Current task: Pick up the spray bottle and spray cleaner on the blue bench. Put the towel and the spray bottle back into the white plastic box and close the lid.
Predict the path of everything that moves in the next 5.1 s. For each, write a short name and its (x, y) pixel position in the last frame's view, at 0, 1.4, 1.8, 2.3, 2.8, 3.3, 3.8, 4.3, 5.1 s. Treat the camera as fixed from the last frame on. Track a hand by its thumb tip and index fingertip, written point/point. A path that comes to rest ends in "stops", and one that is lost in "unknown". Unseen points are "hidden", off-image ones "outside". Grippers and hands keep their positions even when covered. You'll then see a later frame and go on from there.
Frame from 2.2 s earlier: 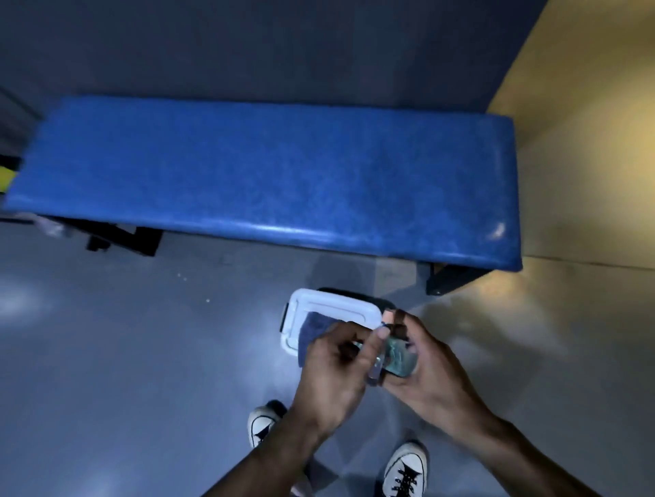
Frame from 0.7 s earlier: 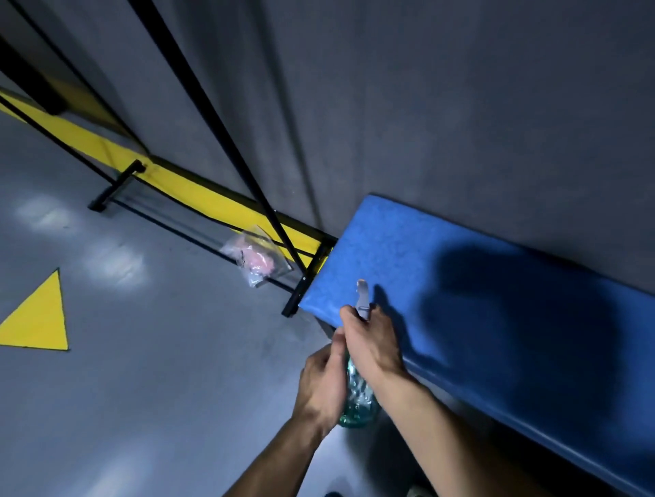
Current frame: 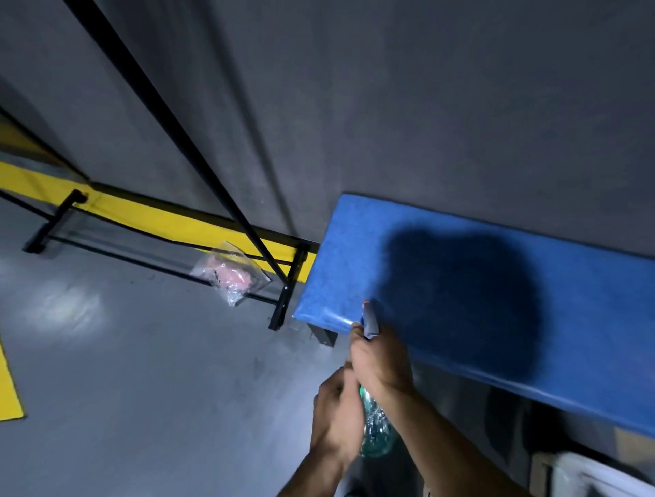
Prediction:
green spray bottle: (375, 413) outside outside outside outside outside outside outside outside
left hand: (348, 356)/(362, 394) (573, 496)/outside outside outside outside outside outside outside outside
right hand: (357, 322)/(355, 327) (621, 450)/(605, 453) outside outside outside outside outside outside outside

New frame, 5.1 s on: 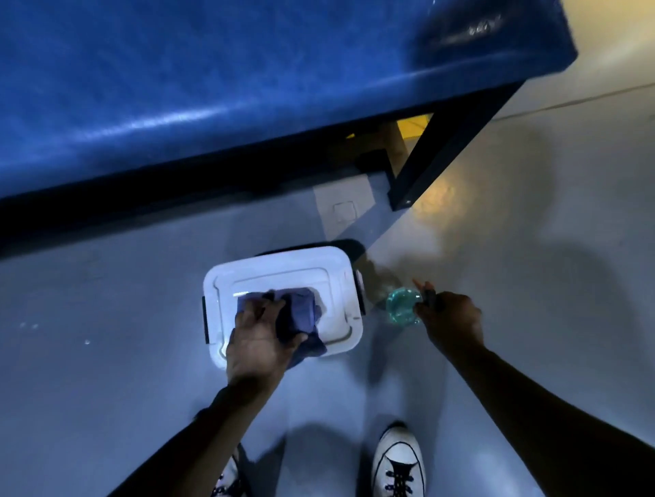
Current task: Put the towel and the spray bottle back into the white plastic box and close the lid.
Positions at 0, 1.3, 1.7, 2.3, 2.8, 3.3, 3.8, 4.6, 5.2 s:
green spray bottle: (407, 305) (414, 312) (414, 312) (414, 312) (414, 312) (414, 312) (412, 309) (372, 303) (286, 301)
dark blue towel: (292, 320) (300, 386) (290, 406) (290, 406) (290, 406) (290, 406) (304, 383) (271, 311) (271, 320)
white plastic box lid: (283, 299) (283, 299) (293, 299) (303, 335) (409, 397) (409, 388) stops
left hand: (304, 336)/(284, 301) (294, 396)/(288, 384) (219, 331)/(211, 321) (221, 343)/(216, 355) (347, 402)/(344, 403) (357, 408)/(361, 404) (302, 399)/(291, 371) (268, 305)/(261, 300) (218, 337)/(225, 337)
right hand: (419, 304)/(425, 315) (355, 334)/(365, 349) (347, 302)/(353, 312) (371, 344)/(370, 346) (477, 416)/(475, 424) (459, 394)/(463, 390) (391, 323)/(416, 299) (344, 327)/(372, 288) (292, 327)/(293, 278)

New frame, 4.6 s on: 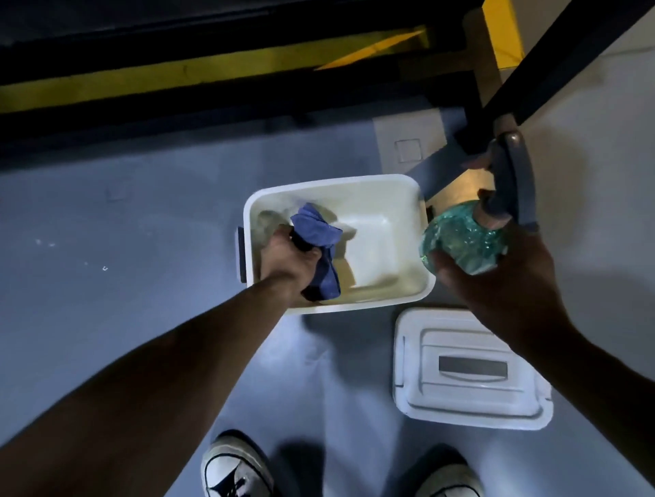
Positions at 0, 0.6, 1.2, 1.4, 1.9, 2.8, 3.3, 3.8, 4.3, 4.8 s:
green spray bottle: (475, 230) (345, 229) (342, 253) (356, 253) (356, 253) (356, 253) hidden hidden hidden hidden
dark blue towel: (318, 249) (315, 263) (315, 263) (315, 263) (315, 263) (315, 263) hidden hidden hidden hidden
white plastic box lid: (472, 368) (472, 368) (472, 368) (472, 368) (468, 365) (504, 369) (363, 272) (340, 248) stops
left hand: (316, 241)/(306, 236) (257, 264)/(267, 264) (269, 285)/(272, 282) (306, 289)/(311, 286) (414, 342)/(398, 342) (415, 354)/(390, 363) (270, 269)/(255, 270) (263, 244)/(254, 244) (257, 237)/(234, 236) (261, 241)/(246, 260)
right hand: (433, 257)/(469, 215) (351, 262)/(358, 200) (354, 277)/(349, 223) (400, 241)/(404, 241) (523, 353)/(544, 352) (590, 324)/(601, 329) (453, 246)/(452, 245) (417, 230)/(427, 216) (419, 227)/(428, 216) (413, 238)/(428, 241)

